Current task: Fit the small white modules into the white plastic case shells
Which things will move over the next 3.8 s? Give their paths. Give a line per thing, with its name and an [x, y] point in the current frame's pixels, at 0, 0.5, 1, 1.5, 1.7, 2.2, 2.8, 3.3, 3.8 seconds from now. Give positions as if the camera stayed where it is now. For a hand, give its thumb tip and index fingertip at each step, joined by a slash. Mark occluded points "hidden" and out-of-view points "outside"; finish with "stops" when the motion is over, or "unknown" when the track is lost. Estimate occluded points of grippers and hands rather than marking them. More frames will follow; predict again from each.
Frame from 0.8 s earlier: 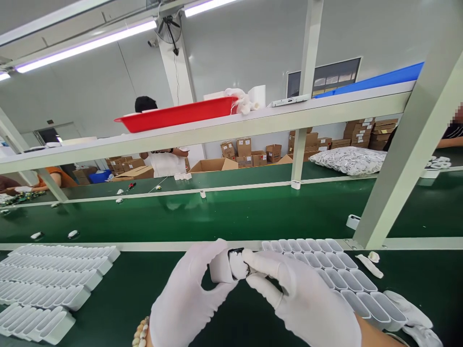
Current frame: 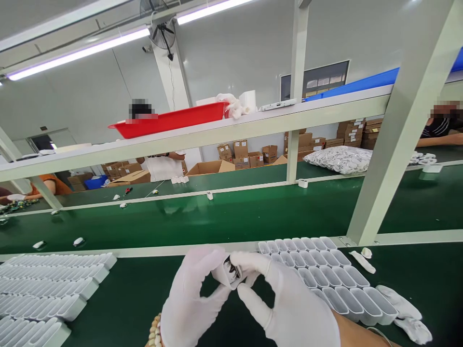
white plastic case shell: [224, 273] [240, 278] [233, 276] [242, 278] [238, 276] [244, 278] [232, 274] [230, 272] [232, 270]
small white module: [231, 271] [244, 274] [239, 272] [244, 269] [242, 270] [245, 270] [239, 270] stops
left hand: [223, 272]/[229, 260] [227, 276]/[236, 295] [226, 275]/[239, 266] [228, 273]/[241, 291] [225, 273]/[242, 285] [228, 277]/[239, 295] [231, 275]/[241, 261] [237, 279]/[234, 259] [230, 275]/[239, 263]
right hand: [241, 289]/[224, 263] [245, 284]/[227, 261] [242, 284]/[226, 254] [249, 282]/[221, 263] [249, 278]/[220, 266] [254, 288]/[222, 274] [242, 277]/[222, 273] [243, 265]/[225, 257] [248, 279]/[226, 256]

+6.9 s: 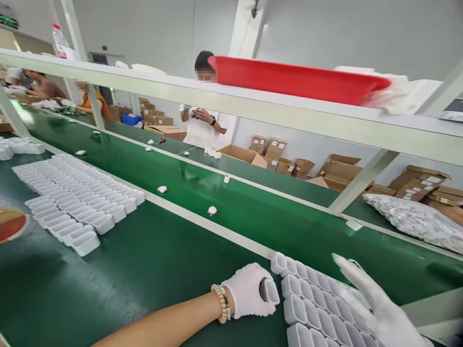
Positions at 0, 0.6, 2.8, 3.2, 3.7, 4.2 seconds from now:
white plastic case shell: [270, 291] [270, 287] [275, 291] [287, 253] [301, 250] [313, 248]
small white module: [212, 210] [223, 215] [294, 295] [305, 249] [311, 246] [316, 244]
white plastic case shell: [279, 262] [279, 262] [279, 262] [279, 262] [264, 267] [254, 276]
left hand: [276, 316]/[272, 297] [278, 313]/[275, 302] [276, 292]/[295, 283] [263, 277]/[266, 243] [267, 279]/[267, 270] [258, 289]/[257, 278]
right hand: [340, 286]/[334, 256] [224, 216]/[225, 215] [287, 317]/[279, 304] [292, 247]/[285, 233] [275, 232]/[276, 225] unknown

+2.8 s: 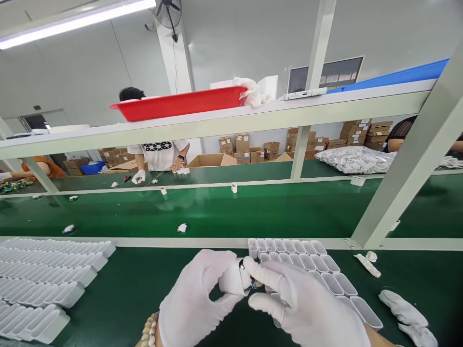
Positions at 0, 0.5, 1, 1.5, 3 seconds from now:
white plastic case shell: [233, 280] [250, 239] [264, 230] [276, 223] [276, 223]
small white module: [245, 275] [255, 230] [267, 223] [276, 219] [276, 219]
white plastic case shell: [252, 248] [252, 248] [250, 259] [240, 272] [238, 284]
small white module: [182, 227] [182, 227] [182, 227] hidden [248, 279]
left hand: [231, 280]/[239, 265] [241, 270]/[234, 238] [255, 268]/[254, 260] [246, 283]/[243, 273] [239, 289]/[243, 267]
right hand: [252, 296]/[245, 288] [248, 233]/[244, 222] [252, 222]/[253, 215] unknown

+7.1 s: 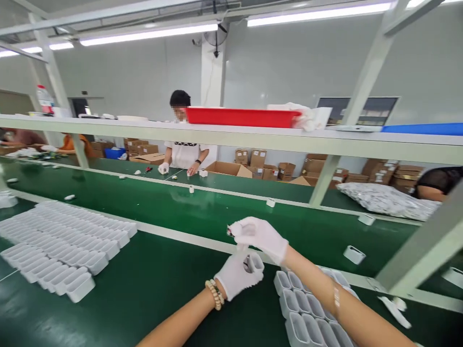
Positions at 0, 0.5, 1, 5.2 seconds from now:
white plastic case shell: [255, 263] [266, 276] [269, 284] [351, 247]
small white module: [234, 230] [303, 282] [298, 288] [355, 243]
left hand: [262, 278]/[261, 273] [255, 287]/[270, 266] [252, 290]/[264, 293] [245, 271]/[241, 279]
right hand: [230, 241]/[233, 236] [290, 293]/[281, 289] [287, 304]/[279, 303] outside

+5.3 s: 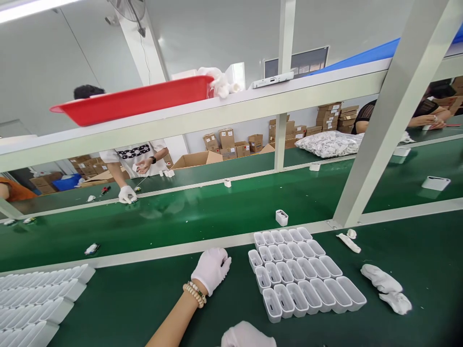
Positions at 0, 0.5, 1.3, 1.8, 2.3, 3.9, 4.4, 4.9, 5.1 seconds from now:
left hand: [227, 259]/[225, 269] [227, 258]/[224, 269] [227, 258]/[225, 268] [229, 260]/[230, 260] [248, 279]/[253, 263] [261, 269]/[254, 248] [264, 268]/[259, 251] unknown
right hand: outside outside outside [211, 346]/outside outside unknown

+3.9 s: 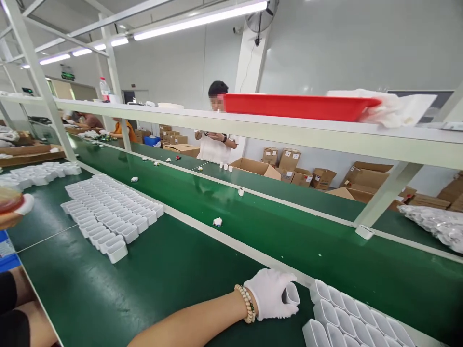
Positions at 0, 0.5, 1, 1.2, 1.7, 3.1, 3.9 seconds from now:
white plastic case shell: [291, 294] [300, 296] [299, 295] [298, 295] [287, 268] [279, 284] [283, 279]
small white module: [217, 222] [217, 222] [217, 222] [217, 222] [286, 230] [318, 299] [304, 282]
left hand: [301, 317]/[297, 288] [309, 319]/[304, 295] unknown

